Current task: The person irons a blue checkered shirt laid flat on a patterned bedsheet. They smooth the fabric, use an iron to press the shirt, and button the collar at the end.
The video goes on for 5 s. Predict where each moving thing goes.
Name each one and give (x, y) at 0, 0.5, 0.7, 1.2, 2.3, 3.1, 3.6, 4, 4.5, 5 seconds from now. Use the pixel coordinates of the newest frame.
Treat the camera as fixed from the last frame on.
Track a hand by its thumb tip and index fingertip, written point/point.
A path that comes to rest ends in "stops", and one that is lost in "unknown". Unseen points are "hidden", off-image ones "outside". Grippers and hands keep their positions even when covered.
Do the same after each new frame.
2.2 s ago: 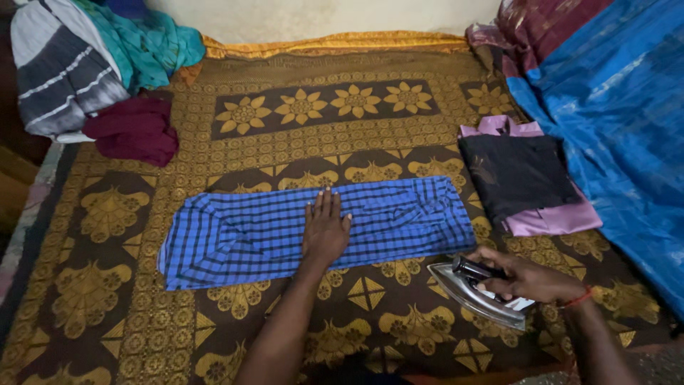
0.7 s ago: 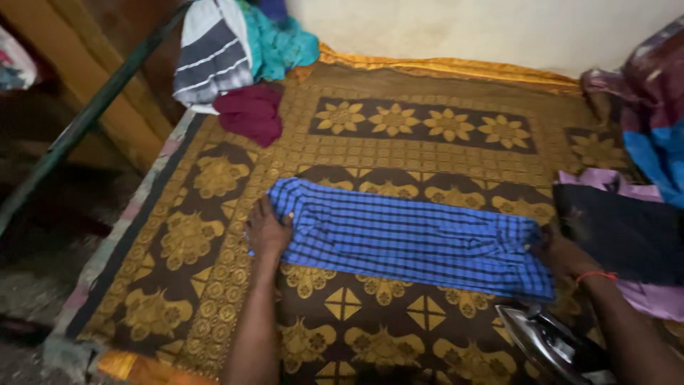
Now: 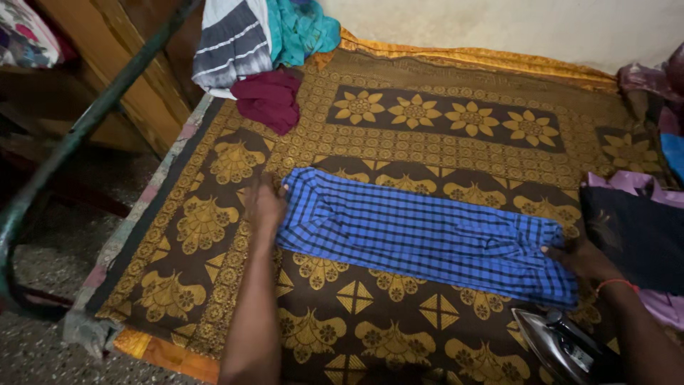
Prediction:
blue checkered shirt: (423, 236) (412, 235) (412, 234) (416, 234) (398, 235) (401, 231) (402, 227) (374, 224) (365, 221) (359, 221)
left hand: (283, 191)/(270, 176) (315, 174)/(308, 170) (316, 177)/(306, 175) (315, 176)/(305, 172) (464, 250)/(456, 217) (496, 268)/(485, 232) (472, 208)/(479, 218) (430, 217)/(430, 218) (414, 216)/(408, 206) (399, 215)/(403, 211)
right hand: (539, 249)/(558, 228) (537, 248)/(547, 248) (543, 240)/(550, 246) (539, 243)/(548, 244) (534, 247)/(544, 236) (539, 242)/(547, 230) (506, 217)/(510, 199) (428, 252)/(430, 226) (445, 250)/(467, 221) (411, 280)/(428, 221)

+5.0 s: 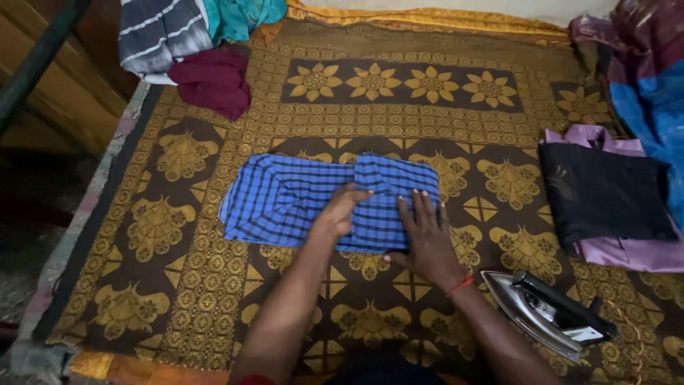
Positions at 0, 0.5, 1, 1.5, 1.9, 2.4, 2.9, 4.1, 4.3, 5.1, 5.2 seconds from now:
blue checkered shirt: (329, 203) (345, 204) (379, 209) (388, 210) (389, 208) (387, 211) (387, 211) (376, 206) (374, 206) (369, 204) (366, 206)
left hand: (371, 193)/(375, 187) (440, 172)/(441, 173) (506, 215)/(504, 203) (278, 168)/(250, 152) (275, 163)/(246, 157) (286, 164)/(258, 147) (288, 176)/(280, 163) (240, 242)/(248, 218) (256, 248)/(258, 217) (278, 249)/(283, 229) (275, 247)/(282, 230)
right hand: (387, 259)/(400, 197) (436, 217)/(478, 175) (535, 185)/(537, 188) (505, 203)/(516, 194) (504, 210)/(519, 198) (504, 210)/(535, 177) (505, 214)/(506, 212) (525, 233)/(509, 220) (525, 242)/(502, 215) (535, 259)/(515, 230) (530, 255)/(513, 232)

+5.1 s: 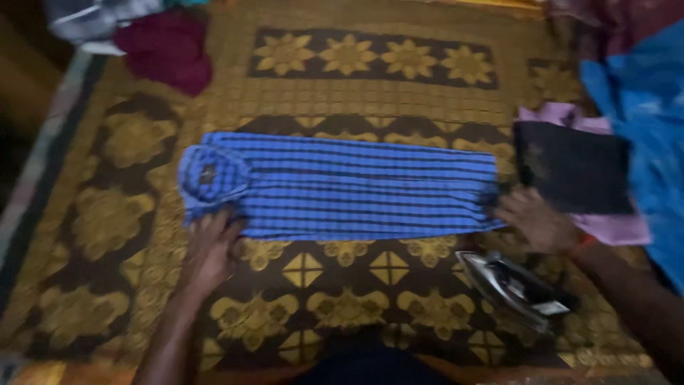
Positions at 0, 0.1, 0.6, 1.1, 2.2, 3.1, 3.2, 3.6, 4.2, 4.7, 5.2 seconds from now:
blue checkered shirt: (342, 189) (339, 191) (342, 190) (340, 191) (337, 197) (333, 197) (333, 196) (337, 195) (360, 189) (334, 188) (324, 188)
left hand: (246, 242)/(251, 220) (244, 239)/(250, 221) (239, 245)/(249, 233) (288, 230)/(278, 200) (303, 183)/(274, 158) (437, 244)/(440, 209) (481, 251)/(484, 217) (506, 239)/(497, 207) (444, 227)/(448, 210) (185, 218)/(163, 190) (172, 222)/(176, 217)
right hand: (507, 237)/(489, 209) (503, 234)/(486, 212) (513, 230)/(494, 220) (496, 206)/(498, 180) (490, 195)/(498, 192) (499, 188)/(508, 175) (493, 186)/(502, 174) (508, 177)/(504, 163) (488, 180)/(488, 163) (364, 191)/(349, 176) (203, 213)/(195, 194)

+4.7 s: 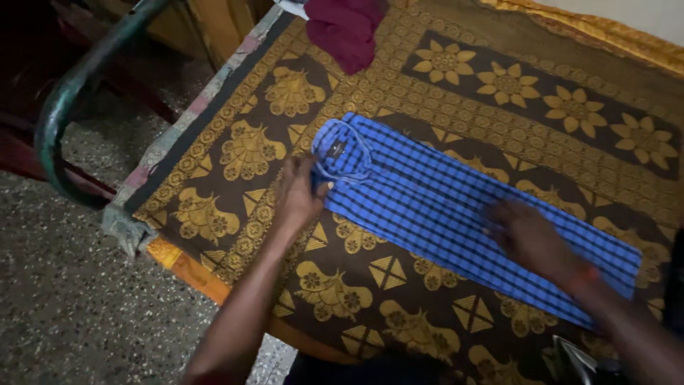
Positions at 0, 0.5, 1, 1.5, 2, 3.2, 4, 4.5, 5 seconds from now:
left hand: (319, 185)/(315, 154) (309, 185)/(311, 181) (301, 193)/(303, 184) (336, 200)/(332, 186) (331, 183)/(347, 165) (356, 163)/(354, 158) (356, 162)/(355, 161) (354, 159)/(355, 160) (354, 165)/(357, 163)
right hand: (493, 235)/(483, 214) (335, 188)/(335, 168) (345, 177)/(343, 167) (348, 162)/(349, 150) (372, 161)/(380, 149) (370, 162)/(370, 157) (366, 164)/(363, 158) (366, 163)/(364, 158) (362, 167)/(364, 161)

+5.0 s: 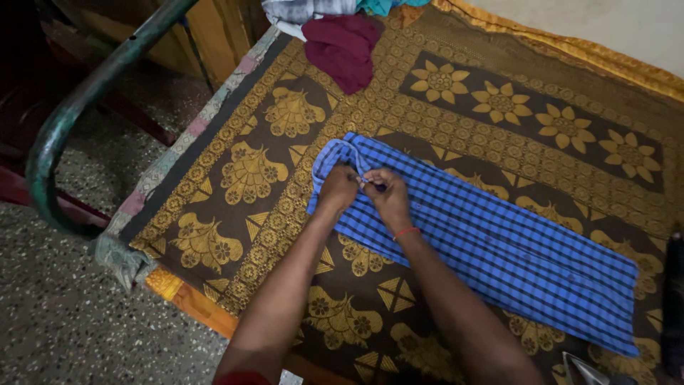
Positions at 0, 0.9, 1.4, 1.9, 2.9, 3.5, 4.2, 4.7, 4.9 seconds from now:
right hand: (363, 185)/(365, 178) (367, 183)/(379, 175) (365, 185)/(376, 176) (358, 184)/(369, 178) (368, 187)/(369, 174) (367, 186)/(369, 185) stops

